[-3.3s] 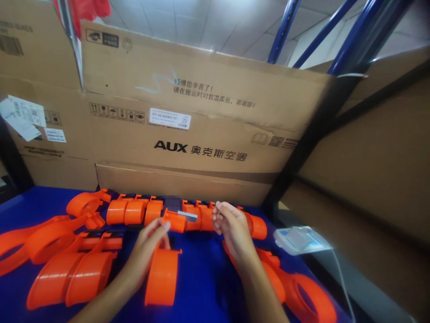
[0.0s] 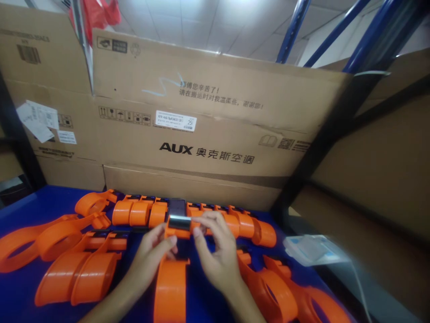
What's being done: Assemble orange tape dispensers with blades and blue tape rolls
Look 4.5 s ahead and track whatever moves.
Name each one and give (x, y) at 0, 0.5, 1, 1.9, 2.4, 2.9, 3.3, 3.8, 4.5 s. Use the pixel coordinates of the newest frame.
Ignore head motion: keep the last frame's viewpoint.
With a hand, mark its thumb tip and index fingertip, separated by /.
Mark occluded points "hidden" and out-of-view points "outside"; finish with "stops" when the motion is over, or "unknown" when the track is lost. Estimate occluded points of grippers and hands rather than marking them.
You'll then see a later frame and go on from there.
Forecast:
orange tape dispenser: (171, 280) (164, 270) (165, 270) (165, 273) (174, 276) (173, 279) (171, 278) stops
silver metal blade: (179, 218) (172, 211) (174, 212) (175, 212) (176, 217) stops
black plastic roller: (179, 224) (171, 217) (173, 218) (174, 219) (176, 223) stops
small blue plastic piece: hidden hidden hidden hidden (199, 226) (200, 224) (192, 225) (188, 233) (185, 237)
left hand: (177, 234)/(177, 235) (169, 226)/(168, 240) (171, 226)/(169, 240) (171, 229)/(170, 236) (177, 234)/(174, 222) (180, 234)/(180, 226) stops
right hand: (201, 226)/(195, 221) (223, 241)/(224, 252) (218, 239)/(215, 245) (209, 260)/(209, 245) (200, 231)/(192, 220) (195, 223)/(192, 224) (194, 224)/(184, 223) (188, 235)/(191, 241) (188, 238)/(191, 245)

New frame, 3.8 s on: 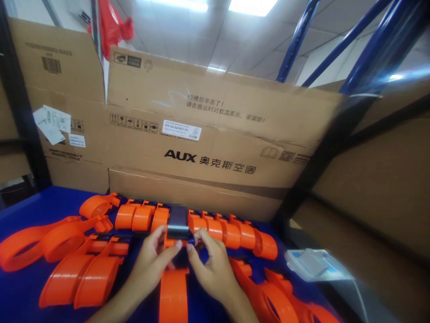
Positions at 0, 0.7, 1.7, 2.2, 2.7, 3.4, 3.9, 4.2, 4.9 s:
orange tape dispenser: (173, 285) (171, 285) (179, 294) (175, 294) (171, 292) (166, 279) (161, 263) (164, 270) (176, 279)
small blue plastic piece: (190, 241) (187, 244) (188, 248) (186, 248) (184, 245) (166, 229) (150, 216) (161, 221) (169, 229)
left hand: (183, 240)/(181, 232) (181, 239)/(179, 231) (192, 264)/(192, 229) (188, 253)/(192, 233) (187, 253)/(187, 233) (167, 230)/(174, 223) (152, 214)/(167, 219) (162, 220)/(169, 222) (171, 230)/(180, 221)
right hand: (190, 243)/(193, 249) (189, 246)/(193, 253) (194, 242)/(192, 230) (190, 242)/(194, 239) (189, 242)/(190, 232) (197, 231)/(185, 224) (166, 269)/(165, 271) (174, 255)/(176, 255) (191, 236)/(189, 226)

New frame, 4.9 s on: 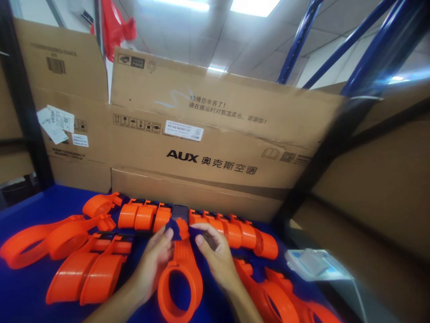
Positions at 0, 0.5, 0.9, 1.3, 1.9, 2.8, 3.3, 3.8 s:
orange tape dispenser: (180, 277) (183, 270) (190, 266) (190, 265) (185, 252) (167, 235) (191, 242) (167, 239)
blue plastic side cover: (205, 239) (196, 236) (193, 238) (194, 237) (197, 238) (189, 246) (205, 223) (193, 224)
left hand: (175, 229)/(183, 220) (174, 229)/(179, 221) (178, 233)/(176, 220) (178, 232)/(176, 220) (174, 237)/(170, 215) (176, 237)/(166, 217) (191, 259)/(185, 221) (166, 239)/(165, 211)
right hand: (194, 235)/(192, 226) (194, 239)/(190, 225) (193, 243)/(193, 223) (192, 242)/(191, 224) (190, 245)/(194, 220) (183, 255)/(188, 223) (210, 233)/(200, 216) (222, 225)/(200, 215)

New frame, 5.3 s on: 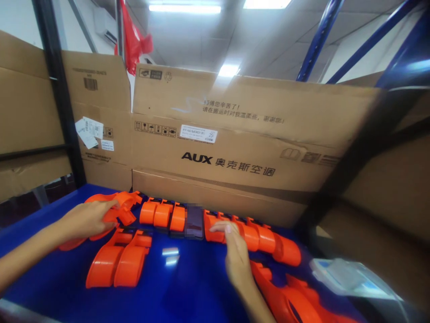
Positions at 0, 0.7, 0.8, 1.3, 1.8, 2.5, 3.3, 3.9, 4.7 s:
orange tape dispenser: (105, 221) (199, 234) (207, 247) (201, 257) (197, 262) (192, 271) (194, 272) (195, 270) (197, 262)
silver metal blade: (171, 252) hidden hidden hidden hidden hidden (221, 223) (218, 222) (210, 217)
left hand: (115, 217)/(118, 203) (203, 247)/(203, 234) (209, 242)/(208, 228) (201, 225)/(202, 234) unknown
right hand: (228, 226)/(212, 227) (219, 223)/(211, 229) (226, 221)/(220, 233) (228, 220)/(212, 230) (187, 282)/(181, 274) (186, 261)/(179, 248) (229, 222)/(226, 227) (225, 224)/(222, 227) (226, 221)/(220, 220)

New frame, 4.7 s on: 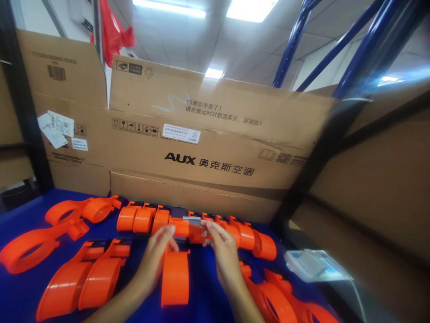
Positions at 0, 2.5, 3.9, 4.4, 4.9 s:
orange tape dispenser: (175, 269) hidden (180, 282) (170, 279) (170, 280)
silver metal blade: (192, 219) hidden (182, 224) stops
right hand: (208, 222)/(202, 221) (163, 264)/(162, 259) (193, 237)/(186, 225) (209, 258)/(215, 278) (206, 271)/(202, 274)

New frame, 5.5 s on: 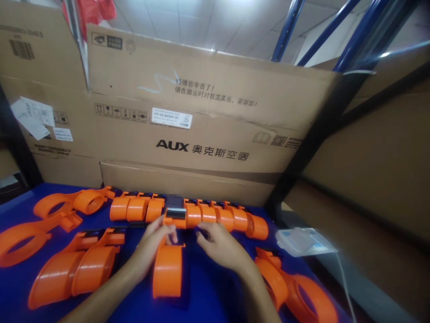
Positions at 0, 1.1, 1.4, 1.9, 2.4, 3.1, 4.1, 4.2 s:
orange tape dispenser: (168, 263) (172, 266) (170, 268) (170, 269) (169, 275) (169, 276) (171, 266) (172, 268)
small blue plastic piece: (201, 232) (187, 219) (185, 226) (183, 228) (186, 231) (180, 228) (172, 218) (174, 219)
left hand: (175, 225)/(174, 228) (177, 221)/(177, 218) (176, 222)/(177, 218) (177, 222)/(178, 219) (180, 225)/(175, 206) (184, 230)/(188, 221) (171, 215)/(183, 216) (173, 217)/(183, 217)
right hand: (198, 233)/(198, 240) (188, 222)/(192, 227) (187, 226)/(188, 232) (185, 228)/(186, 234) (200, 218)/(196, 209) (185, 222)/(187, 218) unknown

